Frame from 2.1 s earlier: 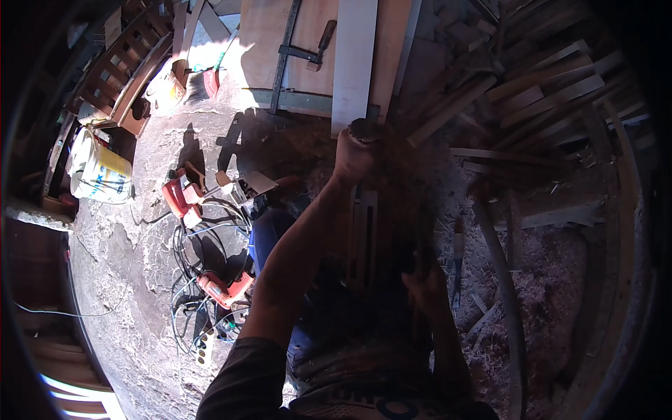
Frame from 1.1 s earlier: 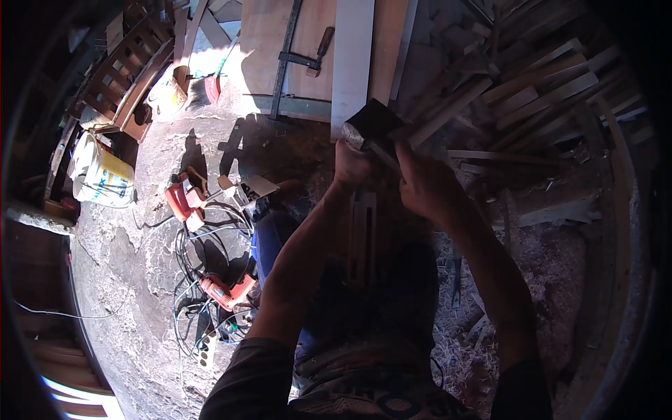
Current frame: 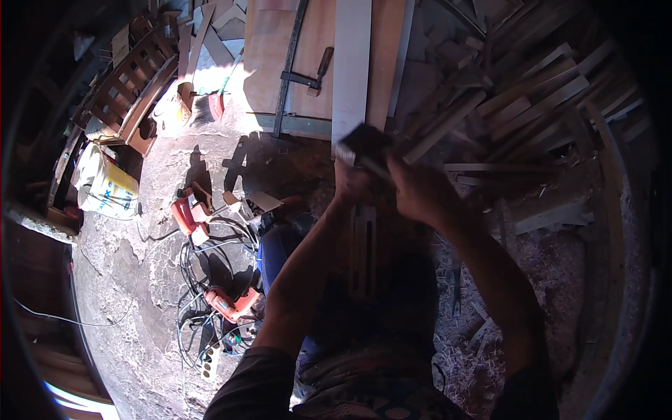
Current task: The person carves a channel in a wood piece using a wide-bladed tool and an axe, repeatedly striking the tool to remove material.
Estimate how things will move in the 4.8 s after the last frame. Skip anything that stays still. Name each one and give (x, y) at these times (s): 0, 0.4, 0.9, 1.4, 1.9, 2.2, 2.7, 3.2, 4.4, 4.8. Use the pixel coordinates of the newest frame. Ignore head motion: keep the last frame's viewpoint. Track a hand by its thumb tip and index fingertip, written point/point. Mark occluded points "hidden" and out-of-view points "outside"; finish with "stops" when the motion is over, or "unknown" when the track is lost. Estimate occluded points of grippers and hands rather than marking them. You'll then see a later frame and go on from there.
wide chisel with a wooden handle: (355, 168) (354, 173) (348, 186) (352, 184) (353, 183) (351, 183) (355, 196) (354, 202) (355, 210) (357, 189)
short-handled axe: (374, 157) (417, 225) (410, 267) (419, 269) (413, 249) (436, 211) (381, 188) (374, 196) (380, 209) (417, 145)
left hand: (376, 162)/(374, 159) (373, 169)/(371, 168) (375, 189)/(375, 182) (376, 187)/(377, 177) (377, 185)/(377, 176) (382, 188)/(382, 178) (383, 189)/(382, 174) (377, 195)/(380, 183) (384, 207)/(384, 190) (379, 194)/(385, 185)
right hand: (403, 167)/(405, 140) (410, 251)/(421, 221) (398, 291)/(412, 268) (404, 295)/(418, 269) (402, 277)/(416, 244) (419, 240)/(445, 191) (398, 227)/(399, 188) (399, 226)/(398, 189) (400, 245)/(403, 209) (416, 211)/(426, 172)

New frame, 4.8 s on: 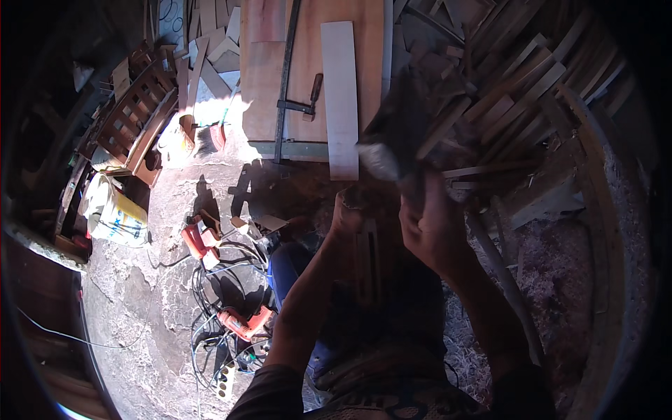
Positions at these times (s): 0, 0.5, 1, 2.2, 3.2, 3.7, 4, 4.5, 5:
wide chisel with a wooden handle: (354, 199) (348, 245) (355, 201) (345, 179) (350, 184) (345, 189) (351, 193) stops
short-handled axe: (399, 150) (424, 261) (428, 276) (422, 277) (371, 176) (369, 181) (415, 230) (427, 262) (426, 263)
left hand: (374, 202)/(379, 193) (360, 230)/(362, 227) (375, 192)/(370, 189) (366, 171)/(361, 177) (373, 175)/(369, 172) (368, 186)/(368, 182) (366, 178)/(366, 182) (370, 195)/(368, 189) (370, 195)/(369, 189)
right hand: (406, 209)/(410, 173) (411, 279)/(426, 247) (417, 296)/(427, 275) (410, 303)/(420, 281) (391, 200)/(389, 160) (397, 211)/(391, 185) (413, 256)/(420, 225) (413, 287)/(420, 265) (412, 290)/(420, 268)

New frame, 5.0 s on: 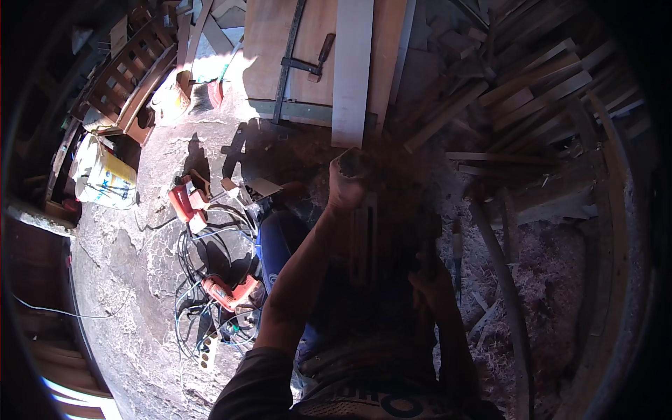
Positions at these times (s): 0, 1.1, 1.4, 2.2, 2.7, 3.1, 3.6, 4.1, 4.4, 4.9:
wide chisel with a wooden handle: (355, 168) (370, 164) (353, 169) (351, 182) (354, 198) (357, 174) (355, 174) (345, 170) (360, 227) (304, 113)
short-handled axe: (428, 250) (421, 234) (414, 221) (373, 176) (373, 192) (438, 111) (585, 79) (414, 216) (427, 237) (426, 250)
left hand: (377, 169)/(377, 162) (390, 166)/(393, 160) (383, 174)/(385, 162) (379, 178)/(381, 161) (384, 189)/(384, 178) (379, 176)/(379, 165) (379, 173)/(380, 162) (377, 184)/(380, 177) (378, 233)/(376, 225) (332, 108)/(332, 116)
right hand: (410, 277)/(421, 254) (408, 270)/(420, 235) (410, 254)/(425, 212) (396, 220)/(401, 174) (394, 227)/(396, 190) (404, 195)/(409, 142) (467, 121)/(522, 63) (408, 251)/(422, 216) (415, 259)/(427, 233) (409, 273)/(422, 249)

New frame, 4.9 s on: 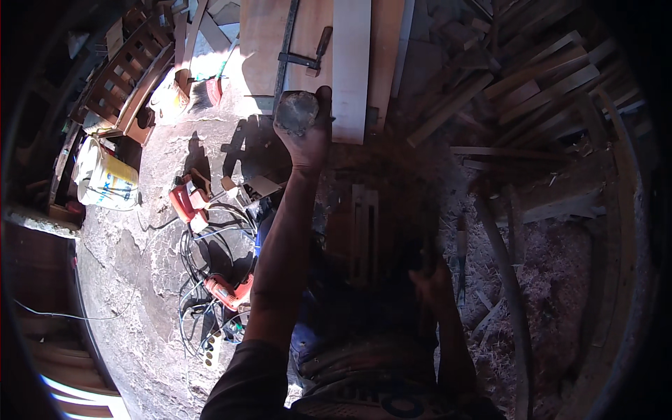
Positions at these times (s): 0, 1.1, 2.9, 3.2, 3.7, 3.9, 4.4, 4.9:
wide chisel with a wooden handle: (297, 113) (349, 147) (355, 153) (339, 151) (339, 157) (353, 160) (336, 192) (352, 163)
short-handled axe: (428, 250) (424, 257) (437, 191) (431, 205) (427, 214) (405, 205) (349, 167) (372, 165)
left hand: (326, 106)/(326, 115) (377, 147)/(372, 149) (384, 151)/(376, 147) (365, 147)/(361, 149) (365, 156)/(364, 150) (379, 162)/(376, 150) (363, 173)/(361, 161) (378, 159)/(374, 148)
right hand: (411, 274)/(424, 249) (408, 280)/(421, 255) (421, 222)/(434, 181) (414, 239)/(424, 205) (409, 245)/(424, 205) (402, 233)/(413, 193) (387, 206)/(371, 173) (397, 197)/(394, 156)

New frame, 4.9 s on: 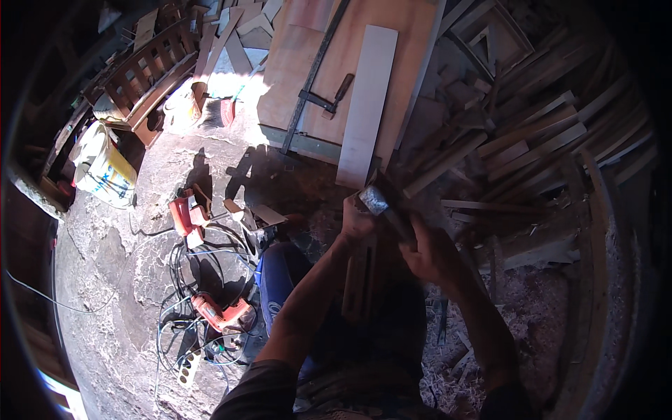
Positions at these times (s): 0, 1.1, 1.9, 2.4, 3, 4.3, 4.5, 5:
wide chisel with a wooden handle: (362, 206) (393, 231) (367, 206) (366, 208) (360, 224) (350, 194) (358, 198) (355, 212)
short-handled axe: (388, 210) (434, 275) (419, 283) (388, 195) (400, 212) (419, 284) (417, 286) (413, 297)
left hand: (386, 206)/(384, 196) (403, 216)/(401, 207) (388, 211)/(389, 202) (395, 212)/(396, 192) (380, 231)/(381, 219) (371, 187)/(369, 189) (380, 198)/(376, 199) (378, 218)/(376, 210)
right hand: (406, 239)/(408, 205) (415, 303)/(424, 279) (403, 306)/(411, 284) (409, 225)/(410, 192) (412, 246)/(417, 215) (403, 307)/(415, 283) (402, 307)/(412, 287) (396, 315)/(410, 291)

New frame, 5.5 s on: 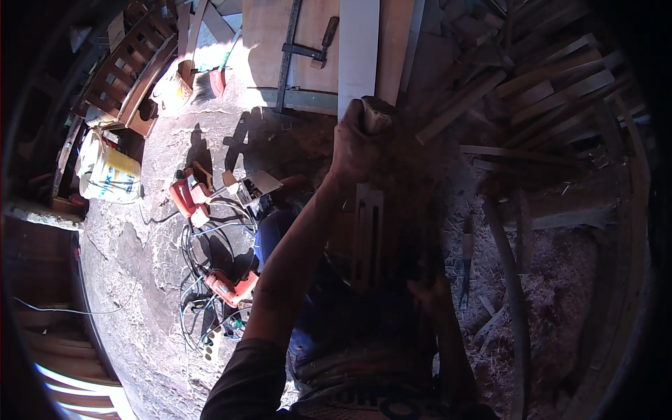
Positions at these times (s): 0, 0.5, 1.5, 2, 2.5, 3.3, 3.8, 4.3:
wide chisel with a wooden handle: (372, 126) (358, 143) (358, 146) (361, 142) (360, 142) (350, 143) (355, 157) (355, 146)
short-handled axe: (428, 262) (429, 255) (426, 256) (422, 167) (373, 101) (426, 203) (427, 240) (425, 249)
left hand: (395, 127)/(382, 112) (379, 120)/(372, 124) (379, 123)/(375, 130) (377, 119)/(374, 123) (377, 118)/(365, 121) (362, 129)/(355, 130) (380, 135)/(376, 139) (376, 124)/(370, 134)
right hand: (409, 283)/(423, 258) (412, 278)/(422, 258) (409, 282)/(422, 255) (420, 200)/(428, 165) (400, 118)/(399, 101) (412, 222)/(422, 201) (414, 265)/(425, 242) (411, 272)/(421, 250)

